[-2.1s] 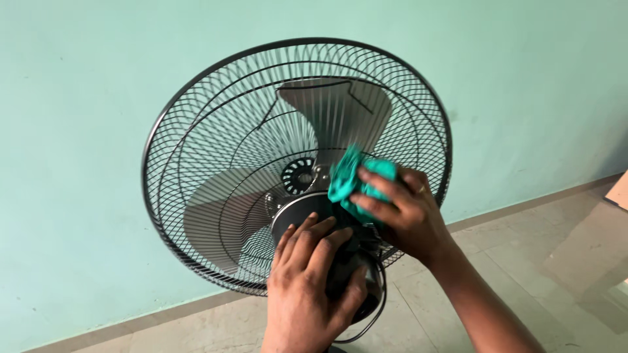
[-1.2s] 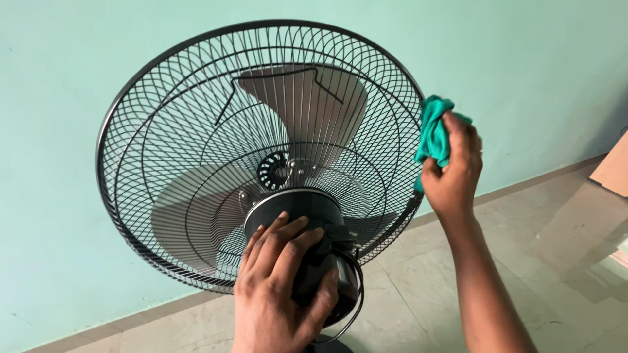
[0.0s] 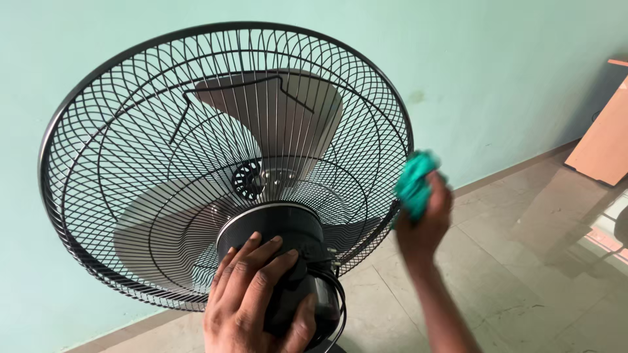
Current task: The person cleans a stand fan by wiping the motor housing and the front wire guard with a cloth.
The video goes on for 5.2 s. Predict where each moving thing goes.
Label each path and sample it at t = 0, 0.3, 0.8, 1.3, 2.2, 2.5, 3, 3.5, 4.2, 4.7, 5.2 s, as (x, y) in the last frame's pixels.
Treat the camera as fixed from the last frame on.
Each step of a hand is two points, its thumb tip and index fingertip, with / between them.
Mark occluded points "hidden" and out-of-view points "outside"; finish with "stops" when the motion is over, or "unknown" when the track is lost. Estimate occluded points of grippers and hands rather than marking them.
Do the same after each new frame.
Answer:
teal cleaning cloth: (414, 184) (359, 227) (415, 203) (391, 235) (399, 236) (413, 123) (361, 151) (323, 198) (307, 172) (236, 155) (347, 170)
right hand: (409, 204)/(425, 172) (358, 252)/(360, 232) (409, 212)/(419, 190) (390, 242)/(404, 224) (401, 233)/(409, 226) (410, 136)/(419, 111) (367, 176)/(365, 161) (325, 199)/(313, 186) (334, 186)/(297, 172) (256, 158)/(218, 156) (347, 206)/(338, 197)

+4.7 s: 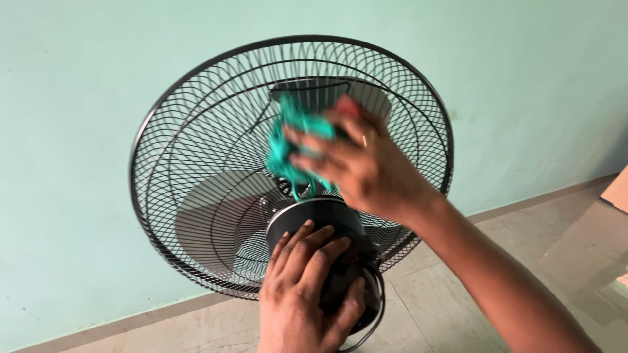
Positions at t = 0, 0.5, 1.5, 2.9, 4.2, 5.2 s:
teal cleaning cloth: (302, 147) (396, 171) (299, 158) (118, 161) (161, 195) (140, 254)
left hand: (359, 285)/(342, 239) (360, 287)/(345, 241) (357, 288)/(341, 241) (153, 182)/(78, 147) (175, 207)/(165, 181) (158, 258)/(134, 232)
right hand: (317, 152)/(289, 146) (392, 203)/(386, 194) (291, 164)/(267, 166) (277, 278)/(278, 233) (294, 274)/(295, 257) (296, 269)/(298, 256)

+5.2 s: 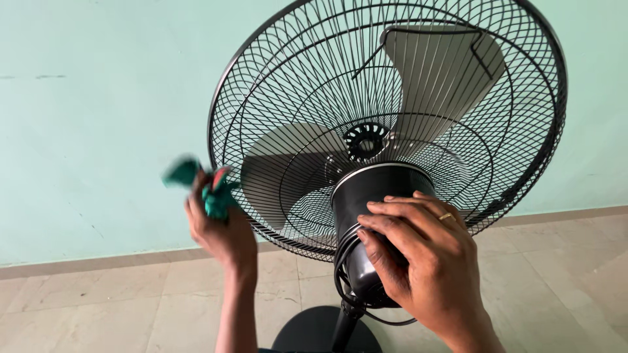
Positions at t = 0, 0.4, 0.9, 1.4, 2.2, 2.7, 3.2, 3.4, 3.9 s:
teal cleaning cloth: (208, 189) (248, 163) (341, 149) (306, 232) (276, 247) (214, 191) (307, 259) (300, 224) (315, 259)
left hand: (222, 197)/(206, 168) (279, 178)/(273, 154) (343, 195)/(360, 173) (326, 254)/(333, 243) (294, 254)/(285, 234) (225, 206)/(210, 181) (313, 264)/(307, 251) (307, 253)/(295, 222) (333, 272)/(323, 252)
right hand: (366, 232)/(369, 220) (360, 235)/(363, 220) (362, 235)/(366, 219) (362, 233)/(364, 219) (358, 235)/(363, 221) (359, 236)/(364, 222) (355, 238)/(360, 222) (356, 240)/(361, 221) (387, 246)/(390, 229)

